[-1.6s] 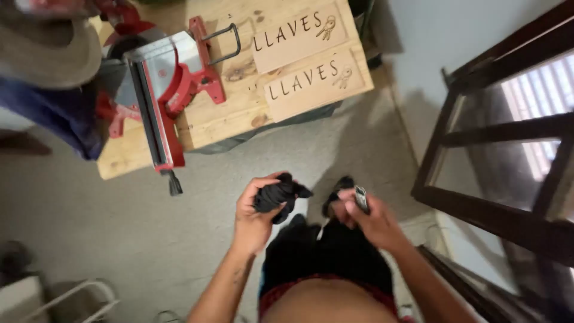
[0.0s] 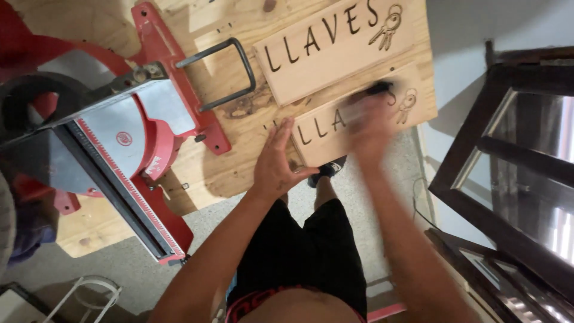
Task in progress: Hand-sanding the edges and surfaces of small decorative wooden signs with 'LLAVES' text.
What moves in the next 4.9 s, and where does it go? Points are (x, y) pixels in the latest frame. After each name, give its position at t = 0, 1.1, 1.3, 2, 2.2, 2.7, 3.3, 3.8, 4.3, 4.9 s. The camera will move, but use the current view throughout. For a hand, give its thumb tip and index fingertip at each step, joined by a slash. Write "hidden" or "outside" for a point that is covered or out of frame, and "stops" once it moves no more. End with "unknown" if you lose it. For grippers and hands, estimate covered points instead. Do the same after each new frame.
black cloth: (370, 92) (328, 151) (338, 190) (357, 234) (328, 235) (204, 169) (207, 179) stops
small dark sanding block: hidden hidden (372, 200) (382, 235) (421, 236) (468, 171) (456, 117) (450, 142) (242, 158) (227, 148)
wooden LLAVES sign: (357, 117) (357, 117) (357, 117) (357, 117) (357, 117) (357, 117) (356, 118) (333, 148) (146, 173) (140, 159)
left hand: (321, 170)/(290, 122) (315, 172)/(297, 132) (327, 225)/(324, 176) (373, 262)/(374, 219) (323, 256)/(342, 237) (241, 209)/(210, 180) (311, 170)/(290, 158) (280, 207)/(268, 199) (88, 239)/(79, 227) (86, 213)/(74, 210)
right hand: (374, 120)/(373, 108) (329, 184)/(320, 168) (346, 208)/(352, 191) (369, 250)/(363, 234) (408, 246)/(390, 230) (455, 179)/(450, 172) (447, 123)/(443, 114) (423, 156)/(419, 145) (224, 173)/(223, 161) (207, 163)/(207, 151)

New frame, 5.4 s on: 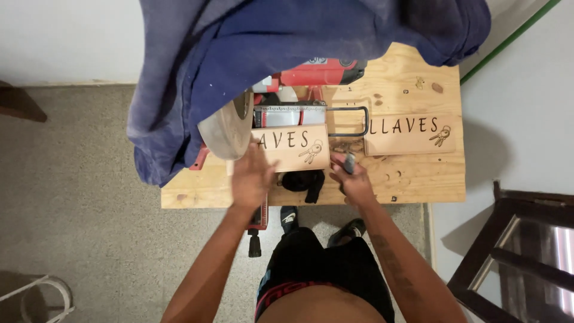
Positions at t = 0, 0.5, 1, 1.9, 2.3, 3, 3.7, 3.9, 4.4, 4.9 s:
small dark sanding block: (349, 163) (344, 158) (415, 204) (496, 189) (480, 189) (474, 182) (479, 184) (477, 187) (479, 181) (475, 183)
wooden LLAVES sign: (410, 134) (410, 134) (410, 134) (424, 178) (431, 174) stops
left hand: (278, 166)/(259, 140) (288, 186)/(275, 149) (381, 200)/(388, 167) (434, 196)/(451, 161) (454, 193)/(469, 165) (452, 191)/(463, 166) (454, 190)/(463, 165) (450, 191)/(459, 166) (452, 190)/(462, 164) (448, 192)/(459, 165)
right hand: (335, 166)/(335, 157) (329, 161)/(328, 153) (410, 199)/(414, 195) (483, 194)/(488, 182) (466, 190)/(470, 181) (466, 186)/(465, 175) (472, 185)/(468, 176) (466, 188)/(464, 178) (472, 183)/(467, 173) (467, 187)/(466, 177)

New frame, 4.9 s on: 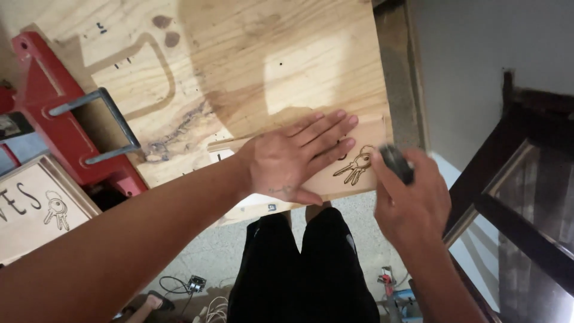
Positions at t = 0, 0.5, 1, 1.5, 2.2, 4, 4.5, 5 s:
small dark sanding block: (396, 163) (414, 168) (399, 156) (397, 158) (398, 154) hidden (405, 175) (408, 176)
right hand: (383, 171)/(377, 152) (402, 164)/(409, 159) (381, 146)/(390, 144) (375, 145)/(386, 144) (372, 142)/(382, 139) (313, 156)/(320, 138) (392, 173)/(398, 166) (389, 173)/(398, 167)

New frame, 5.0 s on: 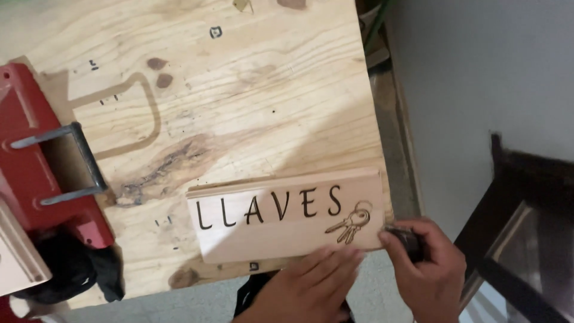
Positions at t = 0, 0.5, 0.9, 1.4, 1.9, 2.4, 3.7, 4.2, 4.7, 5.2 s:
small dark sanding block: (405, 240) (414, 250) (409, 242) (375, 232) (375, 229) (358, 224) (331, 234) (331, 237) (330, 232) (340, 231)
left hand: (350, 301)/(351, 273) (332, 279)/(311, 258) (327, 255)/(307, 242) (418, 153)/(417, 145) (397, 150)/(385, 170) (421, 190)/(391, 170) (413, 188)/(396, 176) (410, 186)/(393, 176) (410, 187)/(393, 174) (410, 185)/(390, 178)
right hand: (385, 235)/(394, 229) (406, 249)/(424, 228) (396, 246)/(416, 221) (361, 239)/(361, 227) (356, 240)/(354, 220) (349, 238)/(357, 221) (331, 251)/(325, 228) (336, 255)/(330, 229) (336, 249)/(325, 228) (334, 251)/(332, 227)

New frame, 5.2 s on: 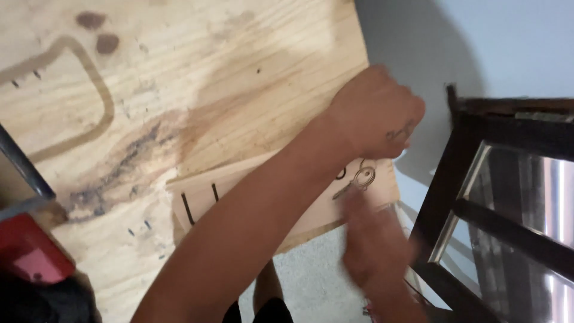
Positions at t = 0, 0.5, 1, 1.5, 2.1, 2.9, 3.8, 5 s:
small dark sanding block: (353, 197) (342, 198) (338, 200) (342, 199) (350, 189) (353, 186) (346, 209) (359, 184)
left hand: (407, 138)/(388, 134) (390, 124)/(386, 135) (388, 122)/(386, 137) (390, 124)/(384, 137) (389, 124)/(389, 139) (390, 123)/(388, 137) (382, 121)/(382, 134) (379, 122)/(380, 136)
right hand: (351, 219)/(344, 195) (334, 227)/(340, 207) (330, 222)/(340, 195) (336, 224)/(347, 193) (339, 220)/(349, 191) (342, 217)/(353, 189) (343, 230)/(351, 200) (351, 217)/(364, 187)

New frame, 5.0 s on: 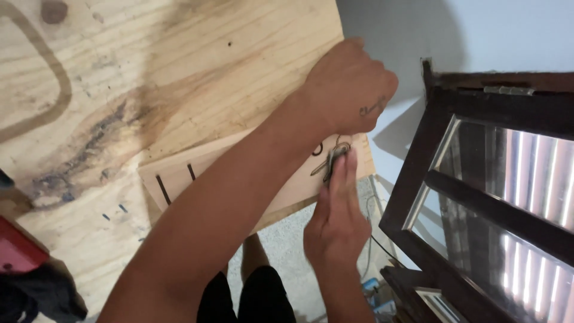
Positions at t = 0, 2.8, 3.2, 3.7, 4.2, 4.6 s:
small dark sanding block: (335, 161) hidden (368, 208) (376, 196) (334, 179) (339, 162)
wooden LLAVES sign: (257, 171) (283, 167) (282, 185) (271, 208) (273, 185) (273, 181)
left hand: (355, 98)/(356, 113) (307, 224)/(299, 157) (309, 224)/(279, 154) (314, 181)/(298, 119) (375, 62)/(354, 63) (362, 62)/(353, 64)
right hand: (327, 193)/(340, 164) (313, 227)/(316, 222) (363, 205)/(359, 203) (359, 190)/(360, 184) (318, 166)/(332, 161) (310, 155)/(333, 157)

